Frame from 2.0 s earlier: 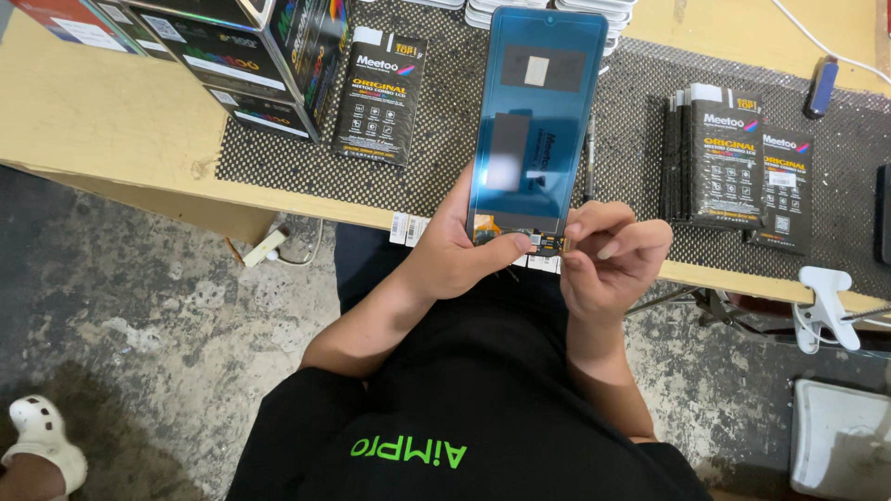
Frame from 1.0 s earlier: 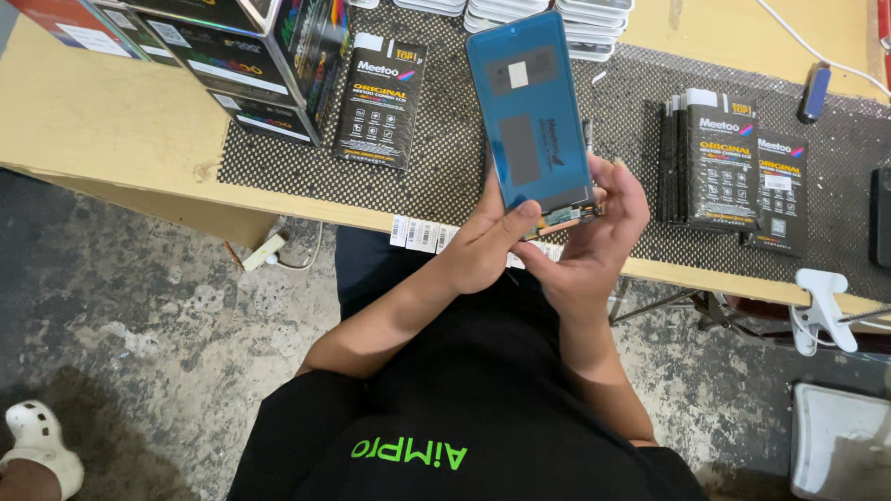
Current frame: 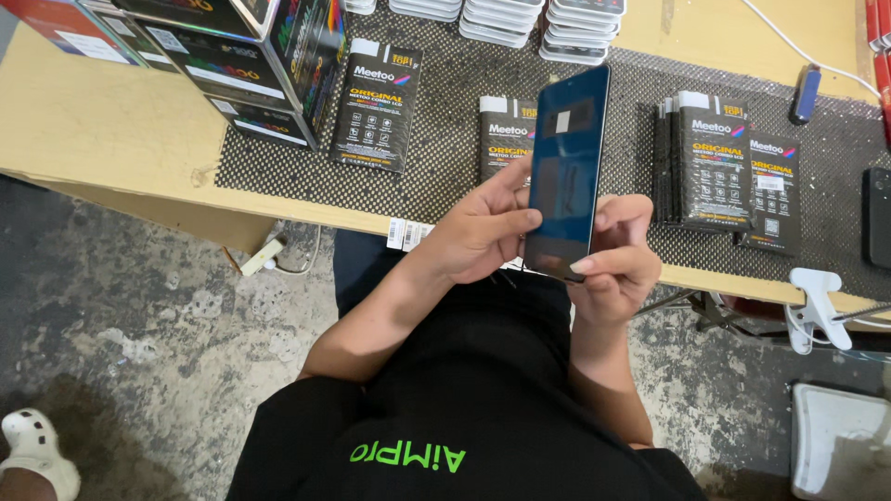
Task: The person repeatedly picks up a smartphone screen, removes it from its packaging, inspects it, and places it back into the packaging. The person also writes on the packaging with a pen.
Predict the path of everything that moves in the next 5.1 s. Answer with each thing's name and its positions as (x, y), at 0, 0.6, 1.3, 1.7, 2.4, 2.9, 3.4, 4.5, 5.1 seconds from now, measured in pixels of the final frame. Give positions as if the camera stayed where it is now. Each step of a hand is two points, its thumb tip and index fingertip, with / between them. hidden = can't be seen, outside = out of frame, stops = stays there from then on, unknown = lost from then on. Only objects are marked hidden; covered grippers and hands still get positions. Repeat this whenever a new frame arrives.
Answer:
smartphone screen with blue back: (565, 174) (599, 224) (599, 220) (557, 162) (535, 147) (549, 144) (549, 149) (509, 189) (592, 153)
left hand: (536, 224)/(550, 163) (561, 264)/(586, 193) (563, 263)/(585, 186) (533, 213)/(532, 142) (540, 236)/(521, 130) (558, 249)/(577, 197) (552, 269)/(566, 251) (504, 204)/(511, 184) (527, 216)/(541, 219)
right hand: (599, 293)/(578, 277) (678, 176)/(660, 161) (684, 163)/(654, 139) (637, 188)/(599, 162) (540, 226)/(560, 149) (559, 220)/(554, 159) (547, 231)/(554, 159) (505, 264)/(518, 170) (601, 214)/(592, 162)

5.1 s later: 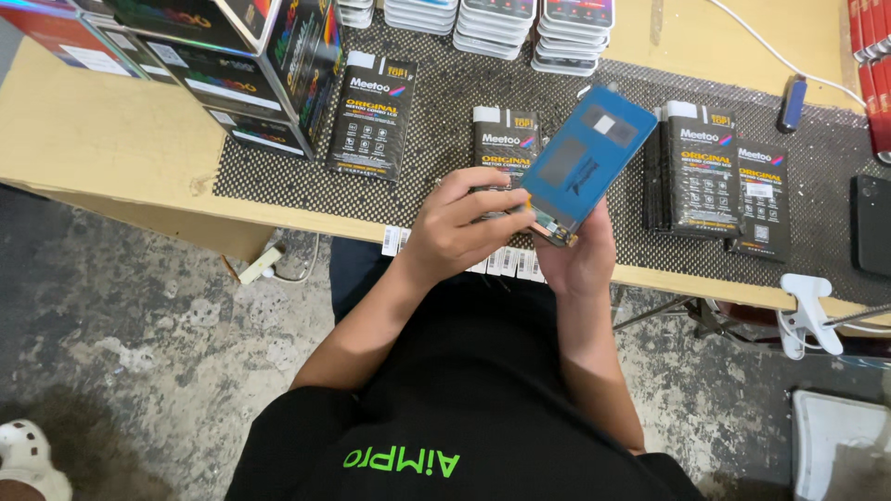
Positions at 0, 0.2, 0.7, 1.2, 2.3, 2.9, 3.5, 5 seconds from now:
smartphone screen with blue back: (585, 163) (573, 147) (565, 146) (573, 147) (494, 104) (554, 124) (543, 135) (527, 186)
clear printed Meetoo protective film: hidden hidden (565, 146) (573, 147) (505, 200) (547, 212) (528, 206) (517, 242)
left hand: (521, 225)/(535, 228) (497, 195)/(505, 182) (485, 183)/(485, 168) (517, 212)/(515, 185) (487, 180)/(468, 182) (486, 196)/(499, 152) (459, 176)/(453, 114) (448, 213)/(440, 161)
right hand: (595, 223)/(586, 171) (613, 199)/(591, 156) (670, 176)/(658, 161) (666, 153)/(672, 146) (563, 249)/(565, 244) (636, 227)/(638, 225) (612, 232)/(610, 230) (601, 262)/(603, 260)

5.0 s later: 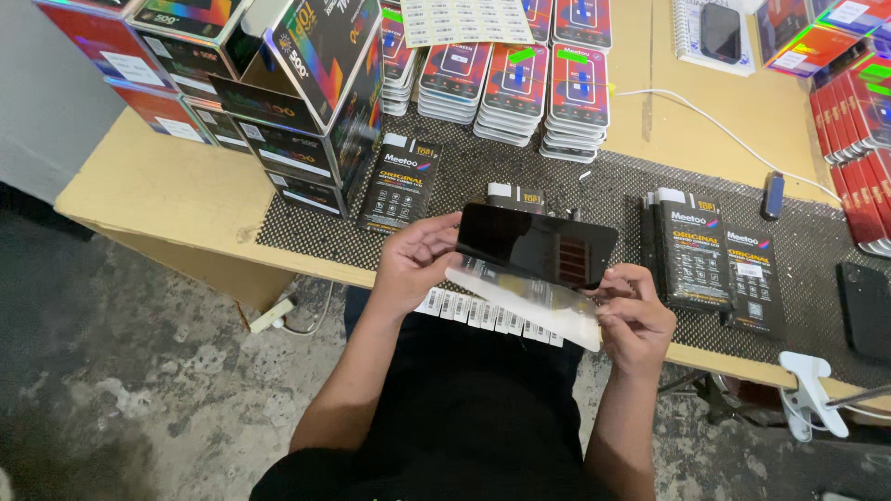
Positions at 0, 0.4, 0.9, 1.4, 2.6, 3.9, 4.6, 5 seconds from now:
smartphone screen with blue back: (536, 246) (538, 250) (537, 248) (534, 249) (544, 268) (560, 263) (572, 233) (569, 266)
clear printed Meetoo protective film: (526, 298) (532, 301) (524, 296) (520, 294) (544, 268) (560, 264) (575, 214) (577, 238)
left hand: (466, 265)/(461, 220) (468, 271)/(463, 225) (467, 266)/(460, 220) (466, 265)/(458, 217) (471, 275)/(479, 231) (498, 246)/(518, 240) (493, 211)/(504, 225) (494, 247)/(502, 260)
right hand: (603, 320)/(606, 319) (608, 320)/(608, 316) (604, 319)/(606, 315) (604, 318)/(606, 315) (617, 309)/(622, 305) (649, 277)/(644, 282) (686, 226)/(685, 221) (684, 228)/(685, 225)

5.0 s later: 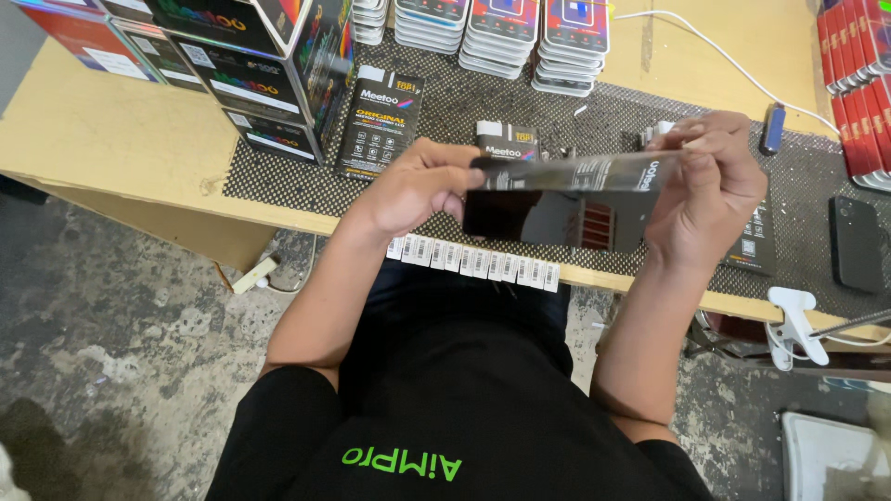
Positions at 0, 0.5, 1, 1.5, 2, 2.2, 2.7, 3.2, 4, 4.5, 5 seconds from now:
smartphone screen with blue back: (564, 206) (546, 215) (544, 132) (566, 173) (562, 166) (550, 155) (557, 165) (550, 163) (565, 161) stops
clear printed Meetoo protective film: (574, 174) (547, 221) (555, 138) (570, 170) (563, 166) (551, 155) (559, 162) (550, 163) (565, 161) stops
left hand: (483, 188)/(491, 203) (473, 200)/(478, 215) (501, 202)/(502, 165) (521, 239)/(524, 202) (520, 240)/(518, 202) (514, 232)/(509, 189) (513, 231)/(523, 184) (504, 221)/(514, 181) (514, 221)/(527, 176) stops
right hand: (692, 157)/(692, 155) (642, 246)/(645, 251) (605, 265)/(608, 220) (541, 279)/(542, 215) (578, 239)/(571, 210) (535, 241)/(536, 212) (526, 224)/(545, 204) (517, 230)/(544, 203) (534, 218)/(549, 196) (510, 231)/(544, 197) (514, 228)/(546, 196)

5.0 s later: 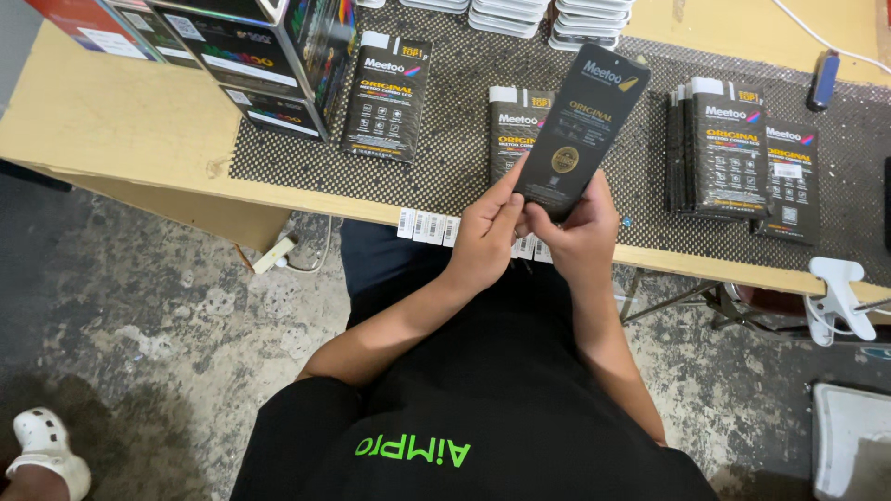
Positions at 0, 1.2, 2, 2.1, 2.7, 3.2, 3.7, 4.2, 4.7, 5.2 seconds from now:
smartphone screen with blue back: (581, 131) (582, 131) (578, 131) (588, 128) (601, 188) (591, 202) (593, 196) (589, 197) (591, 201) (597, 191)
clear printed Meetoo protective film: (581, 131) (582, 131) (578, 131) (588, 128) (601, 188) (591, 202) (593, 196) (589, 197) (591, 201) (597, 191)
left hand: (531, 197)/(543, 148) (527, 199)/(538, 151) (527, 201)/(537, 155) (529, 202)/(539, 156) (524, 211)/(520, 151) (525, 196)/(531, 176) (480, 173)/(535, 167) (517, 187)/(532, 167) (521, 189)/(533, 165) (523, 208)/(531, 179)
right hand: (528, 208)/(562, 172) (531, 208)/(561, 178) (533, 205)/(562, 182) (560, 193)/(568, 178) (592, 205)/(606, 182) (577, 215)/(603, 188) (585, 213)/(608, 185) (580, 212)/(605, 186) (579, 215)/(607, 188) (593, 199)/(606, 184)

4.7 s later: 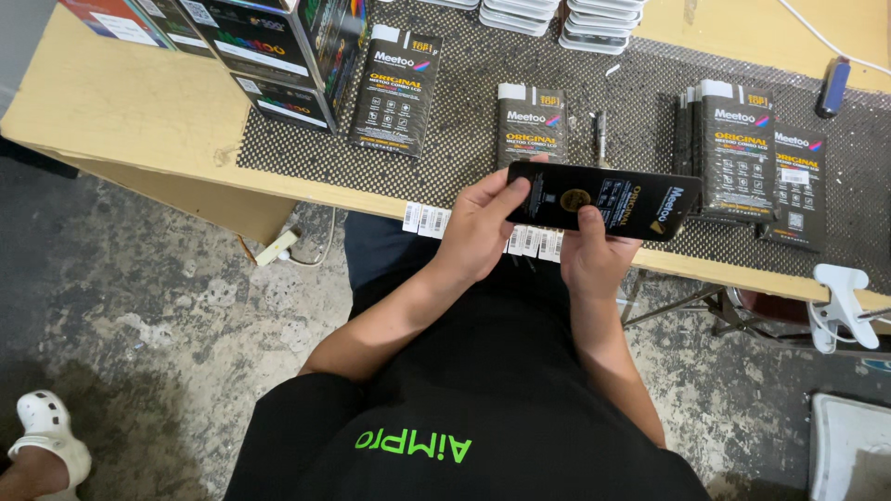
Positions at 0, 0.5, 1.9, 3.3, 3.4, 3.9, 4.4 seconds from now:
smartphone screen with blue back: (601, 200) (608, 191) (558, 147) (618, 219) (620, 211) (561, 149) (565, 152)
clear printed Meetoo protective film: (601, 200) (608, 191) (558, 147) (618, 219) (620, 211) (561, 149) (565, 152)
left hand: (532, 186)/(545, 162) (532, 206)/(542, 177) (541, 216)/(550, 178) (570, 273)/(591, 218) (569, 265)/(586, 208) (548, 220)/(545, 155) (565, 246)/(588, 211)
right hand: (588, 215)/(617, 188) (604, 199)/(617, 184) (561, 241)/(570, 217) (698, 208)/(706, 170) (689, 198)/(707, 157) (557, 199)/(591, 147) (564, 196)/(559, 151)

